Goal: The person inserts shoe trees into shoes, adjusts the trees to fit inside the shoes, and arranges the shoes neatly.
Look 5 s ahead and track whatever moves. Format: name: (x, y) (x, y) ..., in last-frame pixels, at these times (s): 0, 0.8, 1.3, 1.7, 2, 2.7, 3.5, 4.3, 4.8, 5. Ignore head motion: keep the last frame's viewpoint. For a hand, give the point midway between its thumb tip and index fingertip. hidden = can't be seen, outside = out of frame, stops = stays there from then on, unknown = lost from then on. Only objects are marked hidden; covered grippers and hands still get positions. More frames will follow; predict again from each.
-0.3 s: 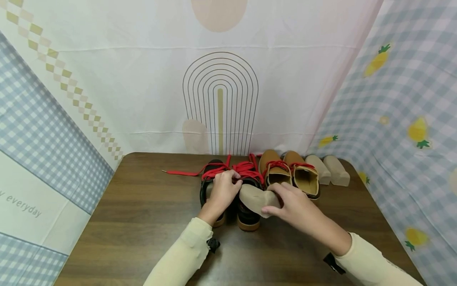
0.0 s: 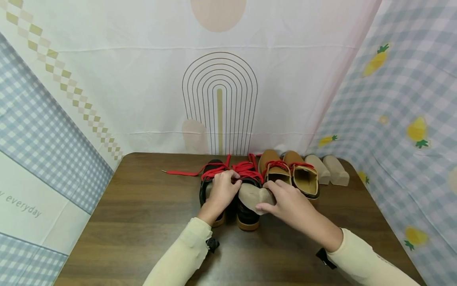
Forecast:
beige foam shoe tree: (256, 199) (250, 195) stops
right hand: (262, 198) (254, 196) (250, 196) (250, 194) (247, 192) (246, 192) (246, 188) (249, 188) stops

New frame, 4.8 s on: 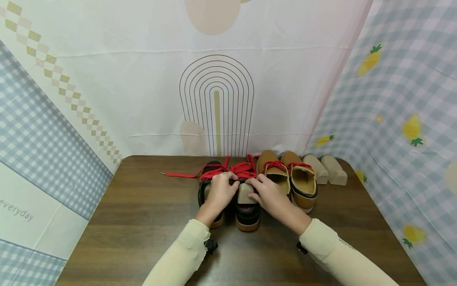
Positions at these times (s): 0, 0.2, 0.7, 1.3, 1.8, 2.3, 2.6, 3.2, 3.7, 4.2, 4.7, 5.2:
left hand: (240, 180) (240, 180) (240, 180) (240, 180) (241, 180) (241, 181) (241, 181) (242, 181) (228, 174) (205, 179) (204, 189) (205, 190)
right hand: (248, 189) (248, 189) (247, 184) (245, 185) (246, 186) (247, 186) (246, 185) (248, 185) (253, 182) (258, 189) (258, 191) (252, 189)

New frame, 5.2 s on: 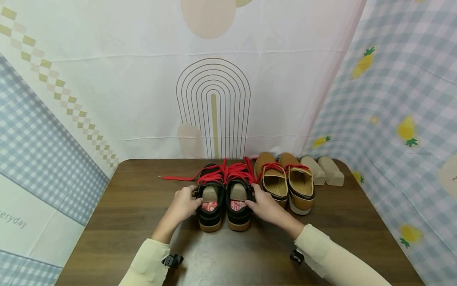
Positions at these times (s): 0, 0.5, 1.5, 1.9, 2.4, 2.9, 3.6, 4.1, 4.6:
black shoe with red laces: (238, 198) (235, 195) (226, 191) (220, 187) (215, 185) (212, 182) (212, 182) stops
black shoe with red laces: (210, 198) (211, 197) (201, 192) (196, 189) (190, 186) (188, 183) stops
left hand: (203, 192) (204, 191) (194, 186) (188, 183) (181, 179) (180, 176) (179, 176) (177, 171) (194, 171)
right hand: (250, 191) (247, 192) (236, 188) (231, 184) (224, 182) (221, 179) (223, 178) (235, 178) (257, 180)

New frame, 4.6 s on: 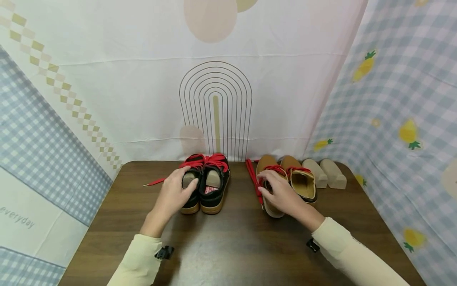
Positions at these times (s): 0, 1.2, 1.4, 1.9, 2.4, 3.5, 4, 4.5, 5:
tan shoe with red laces: (272, 185) (272, 185) (272, 185) (274, 187) (268, 190) (256, 195) (252, 197) stops
tan shoe with red laces: (301, 183) (301, 183) (299, 184) (298, 186) (292, 188) (282, 194) (278, 195) stops
left hand: (196, 173) (234, 196) (236, 198) (239, 199) (240, 196) (243, 187) stops
right hand: (259, 182) (293, 185) (290, 184) (289, 185) (283, 189) (271, 195) (266, 197) stops

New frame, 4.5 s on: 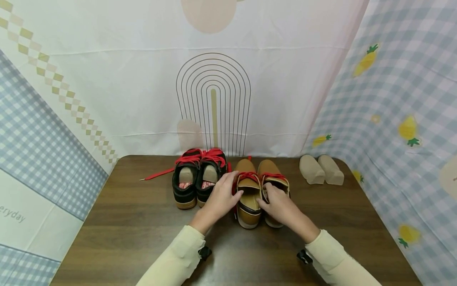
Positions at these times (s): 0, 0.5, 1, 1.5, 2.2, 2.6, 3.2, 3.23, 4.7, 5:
right hand: (261, 194) (264, 193) (277, 188) (294, 180) (320, 170) (324, 167) (320, 172) stops

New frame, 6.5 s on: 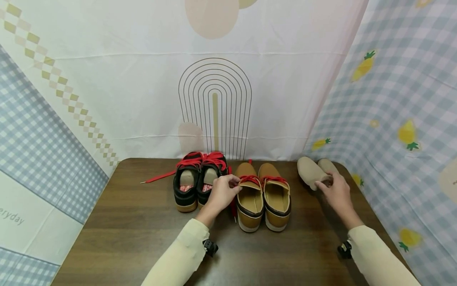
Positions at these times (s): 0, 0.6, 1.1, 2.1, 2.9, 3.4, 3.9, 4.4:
beige foam shoe tree: (312, 172) (308, 173) (305, 174) (289, 179) (278, 194) (271, 203) (265, 207) (260, 205)
right hand: (323, 176) (319, 176) (318, 176) (303, 181) (292, 194) (284, 201) (276, 205) (268, 204)

